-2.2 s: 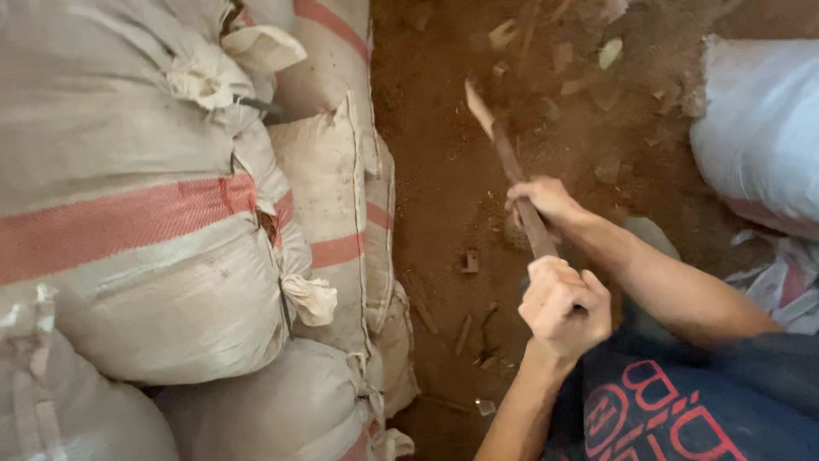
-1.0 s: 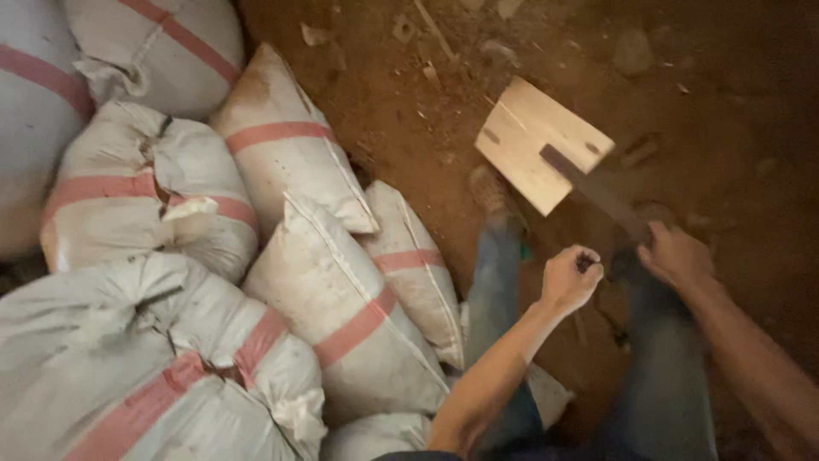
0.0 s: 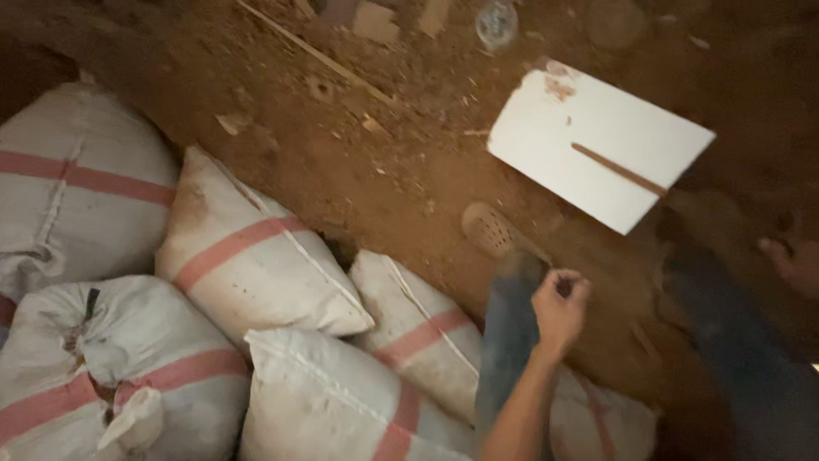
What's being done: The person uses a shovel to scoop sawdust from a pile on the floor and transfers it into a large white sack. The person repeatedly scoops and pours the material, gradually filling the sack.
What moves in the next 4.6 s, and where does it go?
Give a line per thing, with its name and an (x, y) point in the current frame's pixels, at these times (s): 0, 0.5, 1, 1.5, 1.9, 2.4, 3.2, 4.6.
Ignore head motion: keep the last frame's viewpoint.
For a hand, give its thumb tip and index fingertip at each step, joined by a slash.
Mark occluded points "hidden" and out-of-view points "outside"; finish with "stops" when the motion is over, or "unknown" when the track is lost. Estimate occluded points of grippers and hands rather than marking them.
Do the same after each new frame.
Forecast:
shovel with white blade and wooden handle: (621, 170) (464, 106) (454, 114) (525, 106) (795, 257) hidden hidden hidden
pinkish square sheet: (339, 10) (339, 10) (347, 92) (291, 55) hidden hidden hidden hidden
left hand: (585, 282)/(578, 278) (514, 259)/(509, 256) (495, 255)/(491, 253) (538, 304)/(529, 300) unknown
right hand: (738, 227)/(767, 260) (476, 115)/(502, 123) (464, 126)/(485, 132) (521, 119)/(567, 112) outside unknown

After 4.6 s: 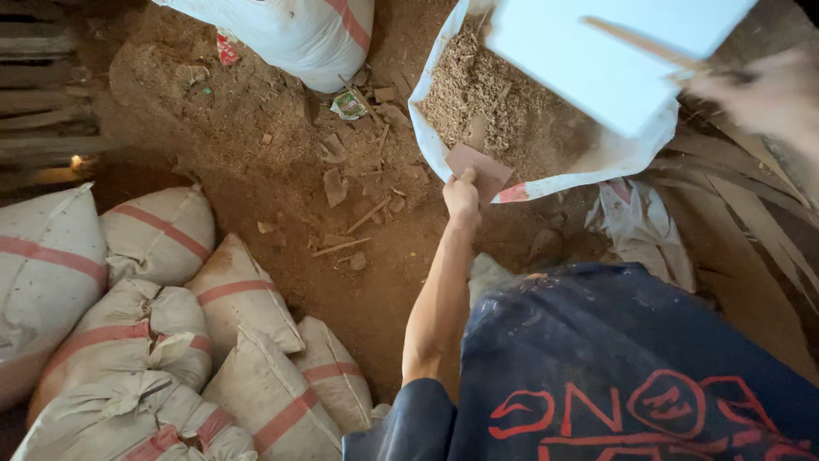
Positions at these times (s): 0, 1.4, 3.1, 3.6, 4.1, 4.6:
shovel with white blade and wooden handle: (646, 45) (456, 75) (558, 34) (567, 41) (633, 100) (550, 78)
large open white sack with red stripe: (537, 115) (537, 115) (537, 115) (537, 115) (508, 99) (530, 113)
pinkish square sheet: (479, 170) (531, 14) hidden hidden hidden hidden
left hand: (471, 168)/(468, 163) (520, 80)/(483, 103) (620, 95)/(589, 102) (480, 94)/(465, 83) (423, 115)/(412, 87) (434, 106)/(425, 86)
right hand: (684, 89)/(723, 105) (539, 28)/(548, 15) (615, 193)/(625, 181) (643, 167)/(670, 142) (613, 199)/(635, 187) (592, 193)/(620, 191)

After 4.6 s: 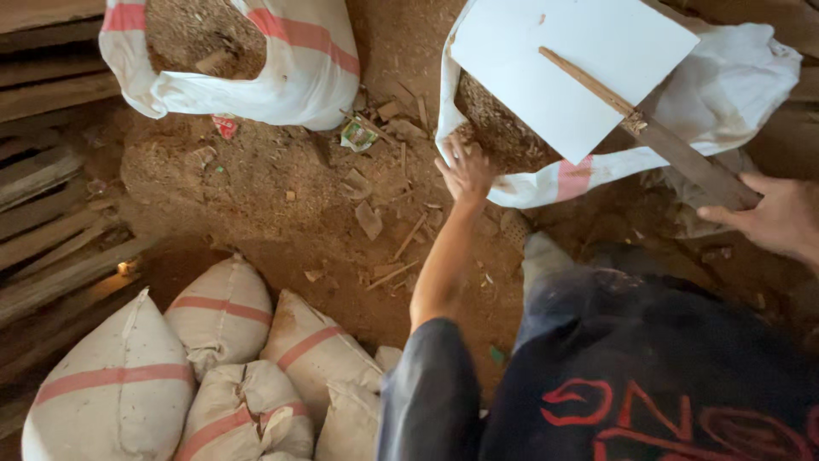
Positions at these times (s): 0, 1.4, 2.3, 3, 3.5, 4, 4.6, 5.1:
shovel with white blade and wooden handle: (608, 100) (426, 344) (423, 315) (430, 270) (436, 267) (416, 267) (455, 280) (387, 258)
large open white sack with red stripe: (576, 128) (476, 181) stops
left hand: (484, 161)/(468, 144) (489, 310)/(483, 305) (423, 394)/(427, 387) (429, 324)/(430, 321) (439, 310)/(441, 309) (448, 319)/(449, 318) (441, 322)/(442, 320) (423, 316)/(425, 315)
right hand: (702, 219)/(730, 206) (550, 364)/(539, 335) (487, 350)/(495, 334) (488, 298)/(496, 287) (496, 285)/(508, 274) (474, 292)/(481, 287) (495, 302)/(506, 298) (432, 282)/(445, 281)

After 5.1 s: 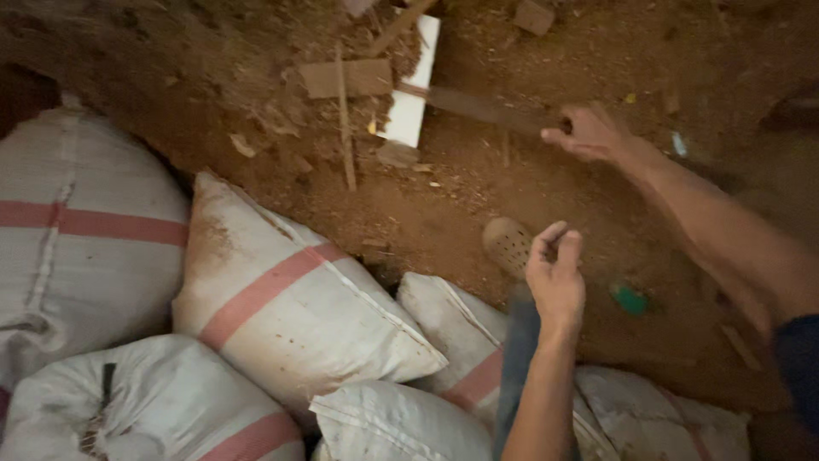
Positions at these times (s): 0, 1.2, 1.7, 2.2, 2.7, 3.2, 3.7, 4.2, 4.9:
shovel with white blade and wooden handle: (420, 92) (375, 141) (401, 75) hidden hidden hidden hidden hidden hidden
brown cardboard rectangle: (347, 78) (306, 140) (164, 69) hidden hidden hidden hidden hidden hidden
left hand: (574, 231)/(568, 224) (500, 229)/(501, 221) (610, 326)/(590, 305) unknown
right hand: (545, 132)/(569, 126) (388, 135)/(414, 120) (450, 80)/(546, 65) unknown

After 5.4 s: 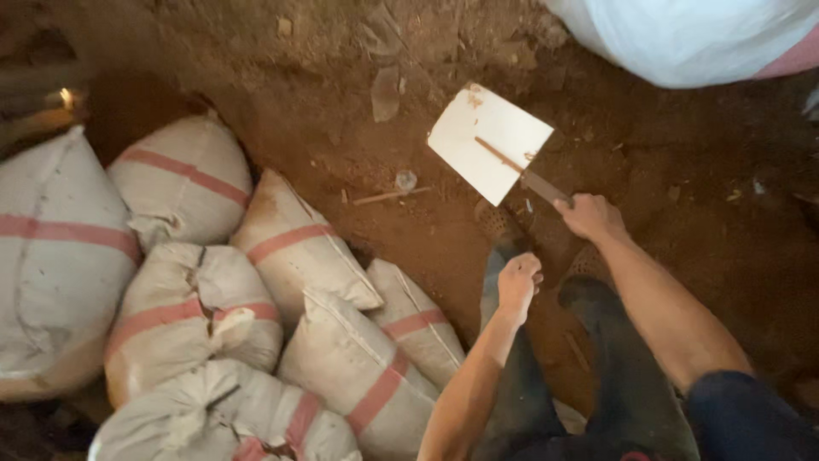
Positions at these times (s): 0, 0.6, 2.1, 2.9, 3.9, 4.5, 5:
shovel with white blade and wooden handle: (509, 163) (539, 166) (470, 124) (534, 200) (607, 135) (650, 112) outside
flat wooden slat: hidden hidden (347, 26) (265, 93) outside (246, 26) (246, 118)
long thin wooden stick: hidden (481, 103) (475, 129) (503, 175) (562, 62) (592, 68) outside
left hand: (536, 259)/(540, 255) (536, 237)/(535, 234) (483, 210)/(481, 207) (468, 278)/(451, 269) (223, 163)/(230, 157) (226, 61)/(232, 63) (221, 159)/(235, 167)
right hand: (558, 198)/(574, 203) (576, 209)/(590, 208) (486, 137)/(507, 140) (568, 221)/(598, 207) (633, 173)/(683, 165) (692, 143)/(740, 128) outside

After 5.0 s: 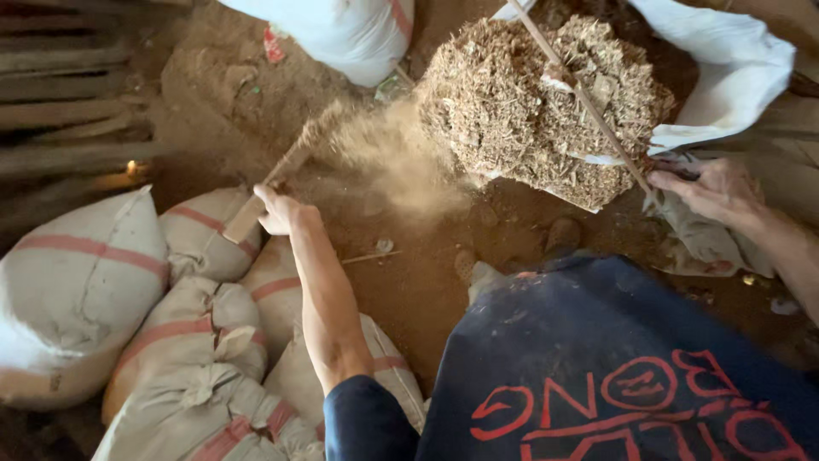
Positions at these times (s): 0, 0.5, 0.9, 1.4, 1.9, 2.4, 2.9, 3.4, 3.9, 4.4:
shovel with white blade and wooden handle: (633, 166) (753, 125) (757, 94) outside (520, 43) (416, 149) (419, 121) (472, 103) (480, 126) (472, 122)
large open white sack with red stripe: (691, 77) (691, 77) (663, 67) (647, 68) (614, 82) stops
long thin wooden stick: (591, 109) (727, 95) (636, 75) (628, 87) stops
crumpled pale scraps: hidden hidden (573, 64) (575, 97) (575, 97) (575, 97) (575, 97) (645, 103) (583, 89) (567, 102)
left hand: (254, 183)/(260, 194) (509, 142)/(503, 115) (537, 158)/(540, 154) (542, 156)/(544, 154) (629, 182)/(610, 170) (459, 177)/(468, 174) (411, 100)/(426, 103) (474, 105)/(485, 106) (500, 139)/(512, 138) (508, 147)/(512, 148)
right hand: (658, 185)/(678, 183) (767, 130)/(790, 141) (784, 110)/outside outside (603, 71)/(645, 84) (443, 171)/(443, 175) (555, 112)/(578, 115) (648, 92)/(667, 84) (579, 100)/(583, 96) (563, 115)/(580, 101)

